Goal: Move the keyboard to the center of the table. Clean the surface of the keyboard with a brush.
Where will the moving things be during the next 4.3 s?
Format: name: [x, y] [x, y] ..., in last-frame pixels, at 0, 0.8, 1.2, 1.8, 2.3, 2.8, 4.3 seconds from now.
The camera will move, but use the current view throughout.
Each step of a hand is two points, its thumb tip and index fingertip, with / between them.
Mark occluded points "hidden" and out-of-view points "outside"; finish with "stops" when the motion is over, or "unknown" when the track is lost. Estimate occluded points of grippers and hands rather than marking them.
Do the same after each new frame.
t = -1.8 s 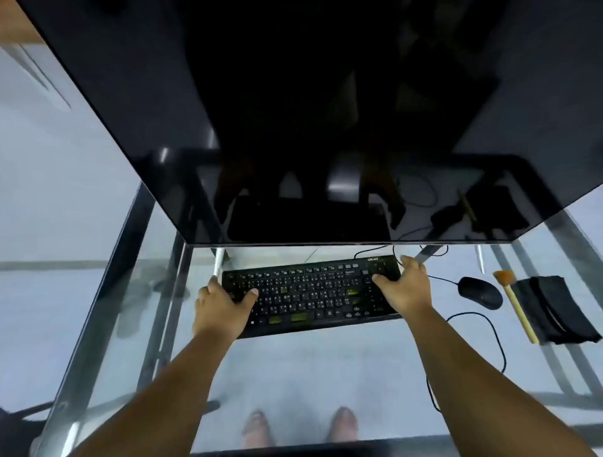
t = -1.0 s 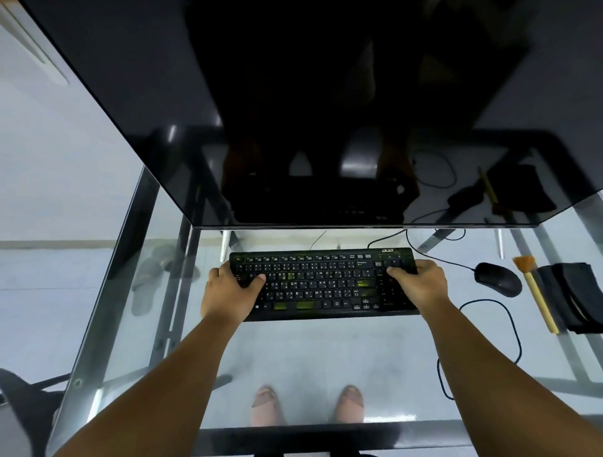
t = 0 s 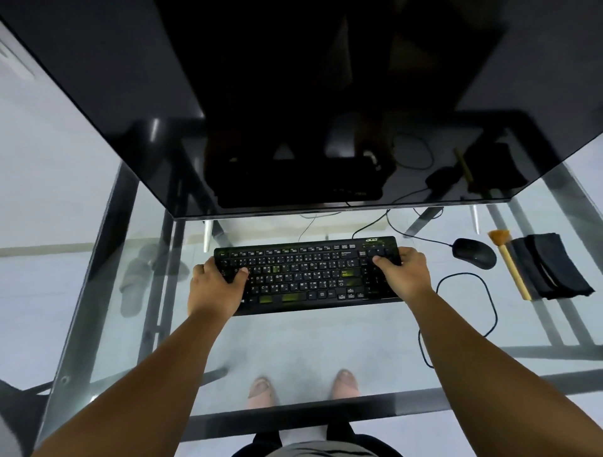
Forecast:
yellow-handled brush: [511, 264] [518, 266] [516, 262] [376, 240] [240, 244] [233, 255] [292, 247]
left hand: [245, 267]/[218, 260] [372, 280]/[344, 246] [370, 279]/[341, 248] [284, 286]/[246, 251] [238, 328]/[192, 272] [237, 331]/[197, 276] [248, 320]/[226, 268]
right hand: [373, 255]/[382, 257] [516, 282]/[528, 274] [518, 277]/[519, 277] [396, 230]/[394, 236] [265, 236]/[257, 234] [254, 248]/[251, 245] [313, 243]/[309, 241]

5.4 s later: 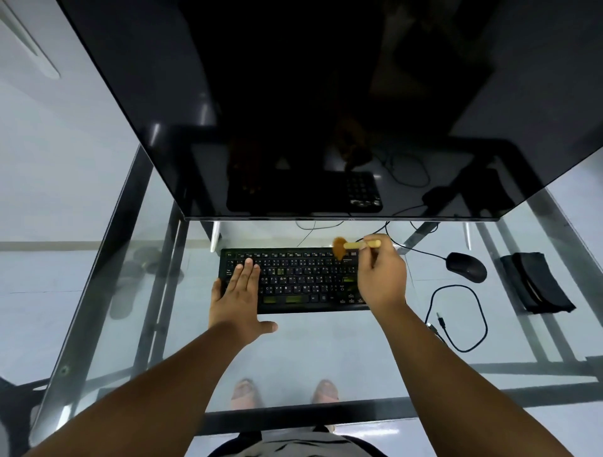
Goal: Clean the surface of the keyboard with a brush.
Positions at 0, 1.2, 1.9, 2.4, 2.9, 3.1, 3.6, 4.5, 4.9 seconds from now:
yellow-handled brush: [357, 246] [349, 254] [368, 256] [390, 264] [406, 266] [406, 264] [397, 264] [387, 254] [288, 261]
left hand: [279, 317]/[253, 261] [300, 320]/[265, 264] [314, 305]/[283, 260] [344, 311]/[315, 262] [345, 318]/[319, 263] [345, 319]/[319, 263] [345, 318]/[319, 263] [327, 316]/[300, 261] [270, 312]/[231, 262]
right hand: [367, 246]/[364, 242] [357, 252]/[356, 250] [378, 257]/[375, 255] [402, 264]/[399, 261] [418, 264]/[415, 263] [422, 262]/[418, 261] [413, 263]/[409, 260] [399, 253]/[397, 253] [303, 258]/[300, 257]

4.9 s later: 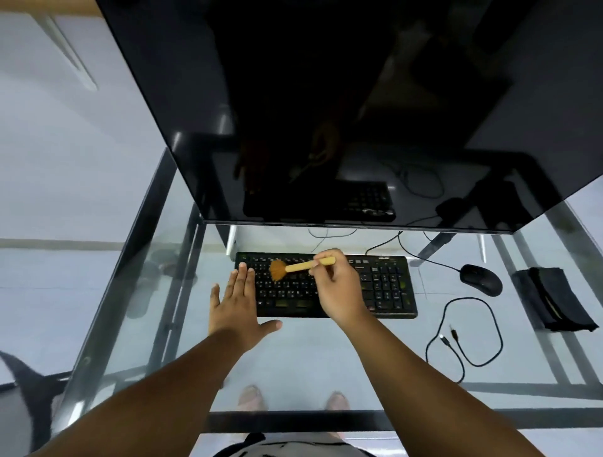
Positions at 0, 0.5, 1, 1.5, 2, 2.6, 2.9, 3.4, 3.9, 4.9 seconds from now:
yellow-handled brush: [302, 266] [270, 268] [283, 268] [295, 280] [295, 288] [327, 277] [334, 275] [362, 268] [386, 273] [357, 279]
left hand: [283, 315]/[247, 264] [256, 328]/[221, 277] [254, 334]/[223, 281] [253, 334]/[224, 284] [252, 326]/[223, 280] [290, 316]/[263, 268] [295, 318]/[268, 272] [304, 310]/[272, 269] [316, 314]/[284, 271] [305, 317]/[277, 272]
right hand: [317, 263]/[314, 261] [282, 265]/[280, 263] [294, 268]/[292, 265] [305, 276]/[305, 273] [310, 282]/[307, 282] [339, 275]/[337, 273] [345, 275]/[344, 272] [375, 268]/[374, 267] [399, 272]/[397, 270] [368, 276]/[367, 273]

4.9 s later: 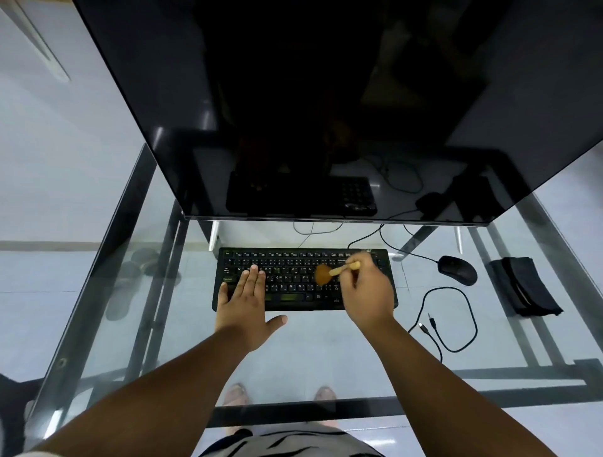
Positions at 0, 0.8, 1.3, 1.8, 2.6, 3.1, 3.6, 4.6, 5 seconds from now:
yellow-handled brush: [337, 270] [388, 269] [407, 276] [412, 275] [271, 287] [250, 294] [270, 281] [323, 278] [348, 279]
left hand: [287, 310]/[259, 267] [318, 307]/[290, 265] [338, 311]/[311, 268] [337, 310]/[308, 267] [246, 322]/[209, 274] [231, 337]/[197, 286] [231, 338]/[198, 286] [260, 319]/[229, 272] [282, 318]/[258, 270]
right hand: [348, 267]/[347, 265] [407, 270]/[404, 268] [421, 277]/[419, 275] [427, 277]/[426, 275] [283, 279]/[285, 281] [259, 290]/[257, 290] [280, 278]/[276, 278] [338, 278]/[333, 277] [359, 281]/[357, 280]

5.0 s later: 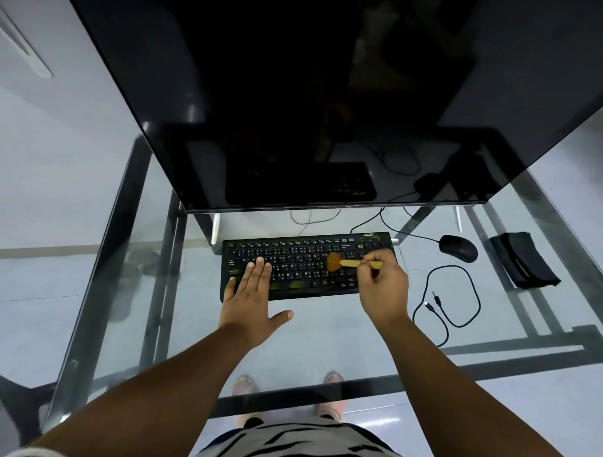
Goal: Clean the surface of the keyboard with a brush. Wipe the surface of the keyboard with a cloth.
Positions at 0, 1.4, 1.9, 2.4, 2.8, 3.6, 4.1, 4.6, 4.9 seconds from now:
yellow-handled brush: [354, 263] [412, 279] [408, 258] [430, 259] [495, 250] [487, 259] stops
folded black cloth: [522, 260] [522, 260] [522, 260] [522, 260] [522, 260] [509, 253] [502, 252] [404, 241] [326, 253]
left hand: [291, 305]/[264, 259] [344, 304]/[315, 260] [347, 304]/[319, 260] [358, 295]/[328, 254] [411, 283]/[388, 243] [434, 264]/[418, 235] [435, 259]/[422, 229] [363, 257]/[350, 225] [294, 268]/[268, 231]
right hand: [365, 264]/[363, 263] [424, 277]/[427, 276] [426, 261]/[428, 261] [446, 264]/[447, 263] [499, 267]/[506, 265] [497, 254]/[516, 234] [509, 245]/[509, 235] [409, 239]/[411, 224] [325, 254]/[326, 239]

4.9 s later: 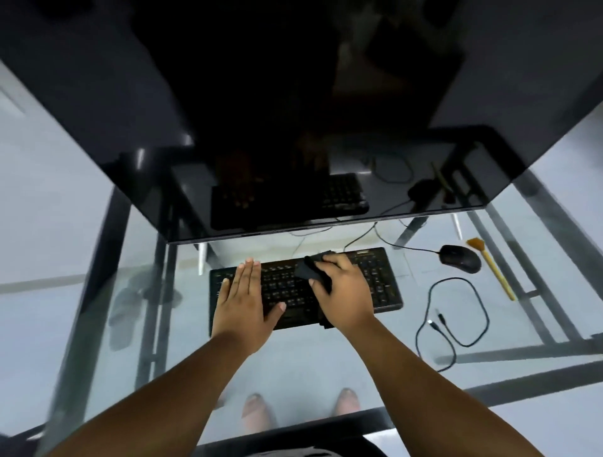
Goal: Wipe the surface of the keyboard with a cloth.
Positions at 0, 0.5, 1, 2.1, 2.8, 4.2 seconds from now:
folded black cloth: [318, 276] [266, 270] [245, 270] [205, 291] [220, 278] [220, 325]
left hand: [282, 300]/[254, 259] [233, 347]/[194, 291] [226, 357]/[189, 292] [217, 361]/[181, 294] [213, 364]/[178, 299] [209, 370]/[177, 302]
right hand: [315, 280]/[316, 263] [267, 274]/[268, 261] [249, 275]/[245, 262] [211, 298]/[200, 287] [228, 283]/[217, 269] [231, 337]/[213, 323]

